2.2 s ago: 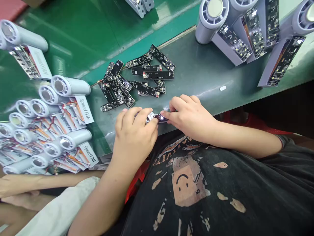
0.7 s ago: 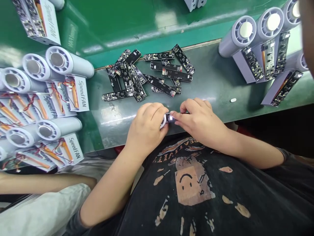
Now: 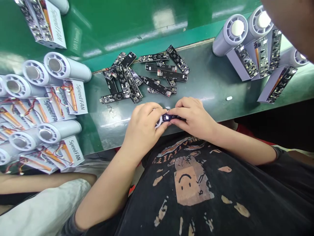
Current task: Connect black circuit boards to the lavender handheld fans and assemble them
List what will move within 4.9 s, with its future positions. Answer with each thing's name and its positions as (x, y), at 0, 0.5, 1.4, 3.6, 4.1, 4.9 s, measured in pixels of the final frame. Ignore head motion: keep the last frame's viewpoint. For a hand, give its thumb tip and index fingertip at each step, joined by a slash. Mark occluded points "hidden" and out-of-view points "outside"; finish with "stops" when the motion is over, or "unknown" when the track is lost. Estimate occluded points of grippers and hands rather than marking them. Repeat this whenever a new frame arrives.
lavender handheld fan with circuit board: (164, 120) (169, 118) (168, 119) (240, 63) (248, 54) (262, 47)
lavender handheld fan: (67, 75) (67, 75) (67, 75) (67, 75) (67, 75) (77, 81)
right hand: (171, 119)/(165, 112) (194, 119)/(190, 115) (185, 121)/(181, 110) (242, 73)/(282, 25) (247, 64)/(263, 38) (166, 101)/(160, 86)

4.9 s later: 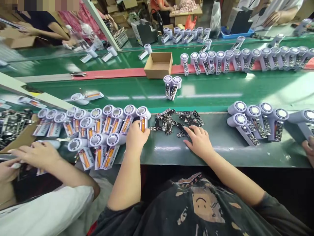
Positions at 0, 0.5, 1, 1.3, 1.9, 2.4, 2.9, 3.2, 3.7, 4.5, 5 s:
lavender handheld fan: (143, 118) (156, 147) (175, 148) (175, 148) (179, 146) (179, 146) (179, 145) (177, 146) (178, 145) (177, 145) (175, 144)
black circuit board: (182, 134) (188, 135) (189, 154) (165, 169) (170, 159) (168, 156) (166, 150) (164, 155) (153, 152) (151, 155) (167, 158)
left hand: (145, 128)/(141, 122) (153, 165)/(153, 156) (172, 173)/(172, 162) (168, 169)/(170, 168) (173, 157)/(174, 151) (176, 153)/(177, 153) (175, 150)/(175, 152) (174, 154)/(174, 156) (151, 150)/(152, 149) (157, 156)/(158, 153) (170, 158)/(171, 154)
right hand: (186, 140)/(185, 130) (196, 136)/(192, 134) (195, 158)/(191, 155) (181, 175)/(175, 169) (181, 151)/(179, 152) (178, 154)/(176, 154) (178, 154)/(177, 156) (177, 154)/(174, 155) (177, 153)/(175, 156) (176, 154)/(174, 155) (174, 155)/(175, 158)

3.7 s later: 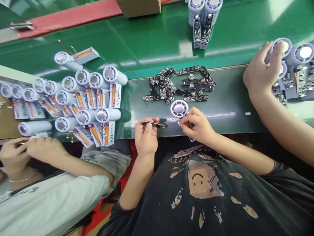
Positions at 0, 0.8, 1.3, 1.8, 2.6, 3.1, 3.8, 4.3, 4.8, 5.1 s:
black circuit board: (153, 125) (152, 128) (171, 130) (171, 131) (174, 129) (174, 129) (175, 130) (179, 132) (177, 126) (175, 128)
left hand: (149, 123)/(151, 121) (159, 128)/(160, 125) (174, 129)/(174, 125) (174, 130)/(175, 125) (175, 132)/(173, 124) (175, 135)/(176, 124) (179, 136)/(180, 115) (179, 132)/(182, 125) (177, 129)/(178, 129) (178, 129)/(172, 124)
right hand: (182, 124)/(180, 127) (180, 125)/(178, 126) (178, 126)/(180, 129) (179, 125)/(182, 129) (180, 124)/(180, 125) (190, 114)/(190, 115) (185, 128)/(181, 130) (185, 129)/(185, 124) (182, 128)/(180, 129) (182, 127)/(182, 130)

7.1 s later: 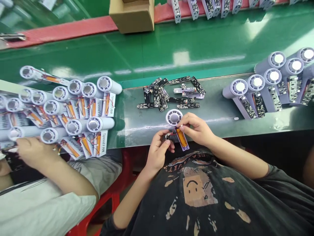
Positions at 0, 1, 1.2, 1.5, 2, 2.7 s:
black circuit board: (168, 136) (167, 129) (168, 131) (172, 133) (172, 134) (172, 138)
left hand: (170, 140)/(168, 132) (169, 135)/(174, 134) (169, 133)/(171, 133) (170, 133)/(170, 129) (172, 135)/(174, 130) (173, 139)/(177, 134)
right hand: (180, 127)/(177, 128) (173, 134)/(172, 135) (176, 132)/(173, 133) (178, 130)/(174, 132) (178, 130)/(179, 135) (178, 133)/(181, 132)

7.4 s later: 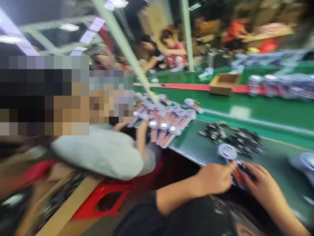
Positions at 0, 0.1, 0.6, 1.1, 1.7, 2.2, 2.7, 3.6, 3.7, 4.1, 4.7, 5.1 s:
lavender handheld fan: (231, 161) (227, 157) (230, 163) (232, 165) (231, 164) (230, 164) (230, 164) (294, 177) (293, 176) (293, 175) (296, 176) (296, 176)
black circuit board: (247, 170) (243, 167) (238, 168) (243, 174) (241, 173) (240, 172) (240, 172) (305, 195) (303, 194) (303, 194) (310, 195) (310, 195)
lavender handheld fan: (193, 105) (193, 105) (193, 105) (193, 105) (193, 105) (193, 105) (193, 105) (193, 105) (193, 105) (193, 105) (217, 122) (198, 159)
left hand: (231, 179)/(236, 168) (223, 165)/(230, 156) (227, 165)/(235, 158) (231, 168)/(233, 165) (231, 168)/(234, 166) (231, 168)/(234, 166) (232, 168)/(233, 166) (246, 153)/(249, 134) (250, 158)/(253, 138) (233, 143)/(236, 131) (222, 124)/(225, 121) (198, 156)/(204, 158)
right hand: (234, 167)/(230, 161) (244, 174)/(238, 166) (241, 173)/(233, 164) (246, 182)/(245, 169) (244, 183)/(245, 173) (239, 182)/(235, 171) (241, 179)/(233, 172) (297, 195)/(296, 189) (297, 196)/(296, 190) (296, 195)/(296, 189) (230, 172)/(227, 162) (205, 146)/(203, 134)

